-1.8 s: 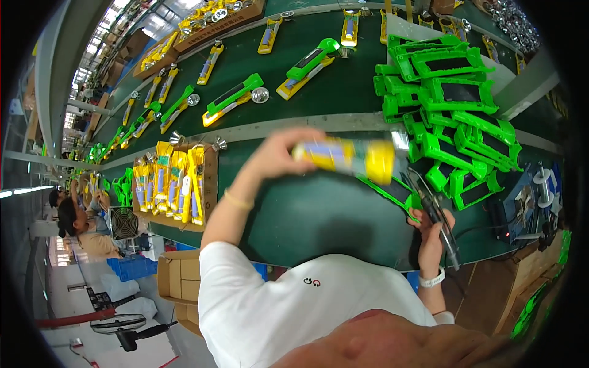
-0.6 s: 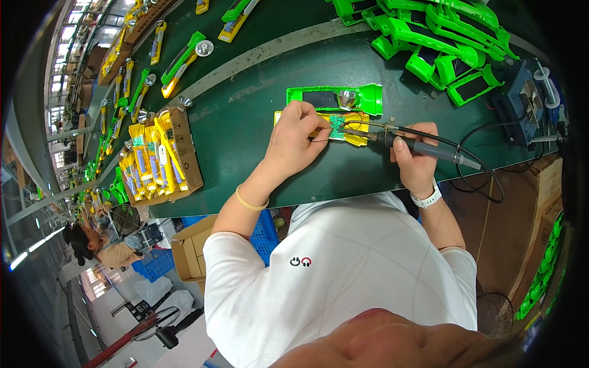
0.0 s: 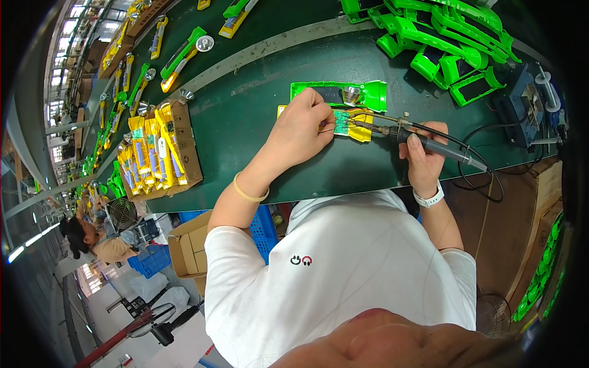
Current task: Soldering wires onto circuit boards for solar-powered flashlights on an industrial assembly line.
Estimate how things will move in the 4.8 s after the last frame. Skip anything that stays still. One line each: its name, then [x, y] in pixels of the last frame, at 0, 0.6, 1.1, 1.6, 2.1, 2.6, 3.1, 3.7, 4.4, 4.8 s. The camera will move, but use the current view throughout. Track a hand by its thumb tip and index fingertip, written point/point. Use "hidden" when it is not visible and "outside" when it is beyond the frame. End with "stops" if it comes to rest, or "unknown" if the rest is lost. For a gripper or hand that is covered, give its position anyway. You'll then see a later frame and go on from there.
soldering iron with solder feeder: [419, 140] [419, 140] [420, 138] [419, 141] [414, 139] [447, 135] [470, 138] [456, 117] [437, 108] [440, 107]
green flashlight shell with solar panel: [339, 96] [339, 96] [339, 96] [339, 96] [339, 96] [339, 96] [339, 96] [339, 96] [350, 89] [351, 89]
left hand: [328, 128]/[329, 122] [321, 137]/[322, 131] [288, 155]/[302, 144] [318, 137]/[330, 131] [318, 136]/[330, 132] [338, 104]/[341, 89] [359, 126]/[367, 108] [352, 100]/[347, 95] [359, 95]/[355, 93] [358, 94]/[353, 92]
right hand: [407, 138]/[420, 130] [408, 138]/[421, 131] [410, 135]/[422, 130] [406, 137]/[418, 131] [405, 136]/[416, 129] [451, 131]/[451, 126] [482, 140]/[478, 133] [457, 114]/[456, 109] [424, 106]/[435, 97] [427, 104]/[437, 96]

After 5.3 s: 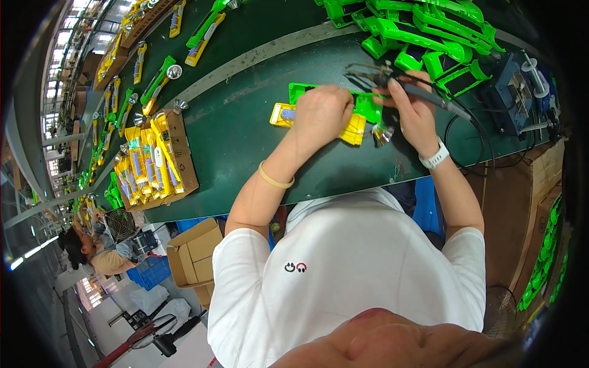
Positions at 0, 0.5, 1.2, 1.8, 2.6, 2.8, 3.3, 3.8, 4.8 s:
soldering iron with solder feeder: [407, 88] [414, 105] [413, 113] [375, 114] [475, 80] [437, 50] [406, 57] [420, 102] [410, 99]
yellow flashlight body with circuit board: [318, 122] [323, 133] [328, 138] [320, 133] [320, 133] [320, 133] [316, 136] [270, 81] [234, 33]
green flashlight shell with solar panel: [335, 101] [345, 111] [341, 107] [321, 108] [349, 113] [350, 113] [342, 120] [277, 56] [223, 29]
green flashlight shell with solar panel: hidden hidden hidden hidden [416, 35] [414, 35] [355, 83] [353, 70] [344, 82]
left hand: [350, 106]/[345, 104] [356, 121]/[354, 117] [318, 122]/[315, 114] [304, 113]/[307, 109] [301, 112]/[301, 109] [302, 110]/[303, 106] [312, 104]/[313, 95] [266, 95]/[252, 80] [272, 106]/[270, 73]
right hand: [393, 86]/[399, 76] [406, 103]/[412, 94] [400, 111]/[411, 102] [361, 116]/[372, 107] [476, 85]/[476, 60] [420, 43]/[426, 23] [396, 52]/[394, 33] [414, 114]/[418, 88] [415, 107]/[405, 89]

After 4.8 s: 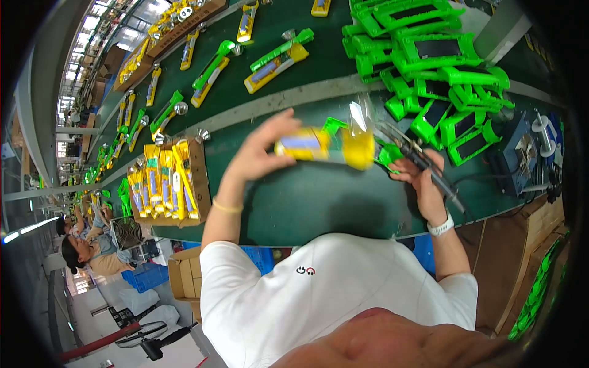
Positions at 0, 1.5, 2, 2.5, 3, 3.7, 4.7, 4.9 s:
soldering iron with solder feeder: [421, 162] [398, 192] [406, 193] [405, 194] [396, 194] [440, 191] [415, 167] [410, 165]
green flashlight shell with solar panel: [363, 143] [333, 159] stops
yellow flashlight body with circuit board: [325, 147] [322, 180] [324, 182] [322, 182] stops
left hand: [293, 157]/[294, 123] [325, 186]/[323, 181] [321, 184]/[317, 177] [316, 193]/[321, 189] [321, 193]/[327, 189] [351, 180]/[350, 180] [345, 169]/[345, 165] [345, 167]/[344, 164]
right hand: [425, 172]/[418, 150] [385, 193]/[397, 185] [397, 193]/[408, 185] [396, 194]/[406, 185] [384, 196]/[395, 188] [442, 188]/[444, 181] [403, 169]/[414, 158] [398, 168]/[410, 156]

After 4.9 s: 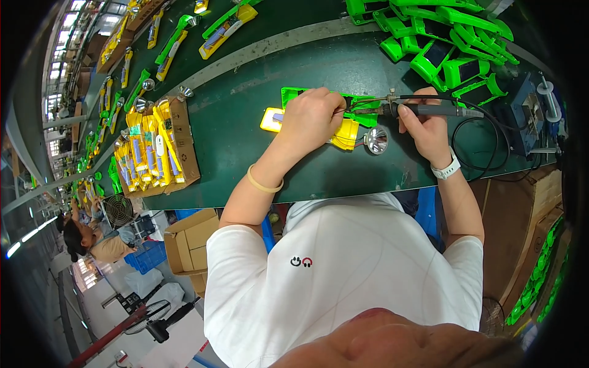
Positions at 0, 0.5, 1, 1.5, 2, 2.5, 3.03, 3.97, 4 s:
soldering iron with solder feeder: [412, 109] [412, 95] [423, 125] [419, 111] [422, 113] [384, 117] [372, 117] [442, 84] [445, 86]
green flashlight shell with solar panel: [329, 104] [329, 105] [335, 113] [336, 114] [341, 118] [323, 116] [323, 115] [340, 114] [339, 114]
yellow flashlight body with circuit board: [309, 126] [309, 126] [313, 133] [314, 133] [314, 141] stops
left hand: [340, 111]/[339, 108] [342, 110]/[340, 106] [348, 118]/[345, 117] [348, 119]/[345, 116] [331, 128]/[323, 122] [301, 110]/[300, 106] [299, 112]/[297, 112] [317, 99]/[318, 87] [314, 100]/[315, 89]
right hand: [399, 112]/[411, 100] [402, 93]/[407, 80] [414, 125]/[422, 116] [412, 110]/[417, 97] [411, 110]/[417, 100] [366, 119]/[380, 109] [353, 119]/[367, 109] [427, 83]/[435, 62] [429, 87]/[440, 65]

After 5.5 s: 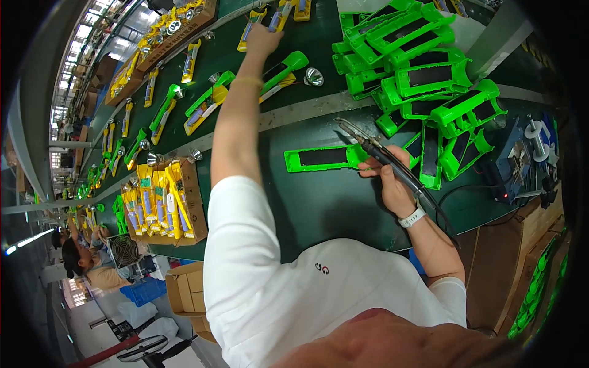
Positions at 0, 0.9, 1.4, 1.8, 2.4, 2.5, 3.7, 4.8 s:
soldering iron with solder feeder: [391, 163] [427, 198] [401, 204] [393, 203] [400, 203] [402, 202] [405, 202] [436, 181]
yellow flashlight body with circuit board: [279, 18] [322, 195] stops
left hand: [281, 35]/[259, 25] [310, 206]/[311, 194] [324, 197]/[322, 194] [321, 195]/[319, 193] [319, 195]/[313, 190] [298, 204]/[291, 197] [317, 203]/[327, 199] [342, 182]/[338, 173]
right hand: [382, 170]/[381, 148] [428, 195]/[428, 182] [389, 204]/[401, 194] [378, 205]/[390, 195] [389, 205]/[402, 194] [391, 204]/[404, 194] [396, 201]/[405, 192] [432, 173]/[432, 166]

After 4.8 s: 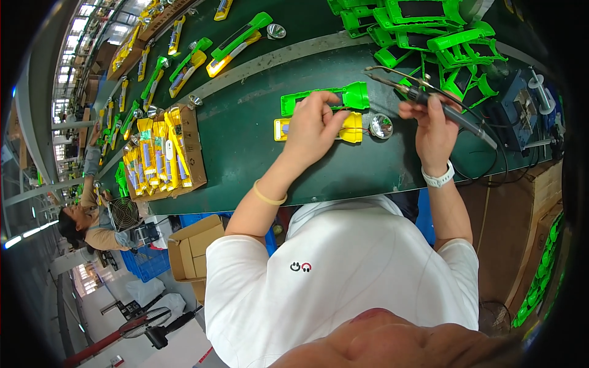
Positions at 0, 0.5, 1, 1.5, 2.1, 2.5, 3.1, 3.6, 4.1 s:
soldering iron with solder feeder: [439, 108] [401, 86] [407, 125] [403, 124] [402, 114] [406, 115] [368, 111] [361, 112] [455, 131]
green flashlight shell with solar panel: [325, 99] [324, 109] [324, 113] [324, 113] [328, 118] [332, 115] [320, 113] [318, 113] [330, 118]
yellow flashlight body with circuit board: [318, 128] [307, 130] [305, 133] stops
left hand: [341, 115]/[336, 106] [334, 118]/[336, 113] [329, 120]/[328, 117] [328, 118]/[327, 117] [334, 124]/[333, 122] [317, 126]/[313, 120] [295, 112]/[296, 108] [295, 115]/[297, 111] [293, 115]/[292, 111]
right hand: [434, 98]/[433, 94] [393, 84]/[398, 79] [393, 125]/[405, 115] [389, 124]/[401, 114] [387, 112]/[396, 99] [388, 115]/[400, 102] [351, 115]/[363, 103] [346, 112]/[358, 105] [465, 150]/[463, 122]

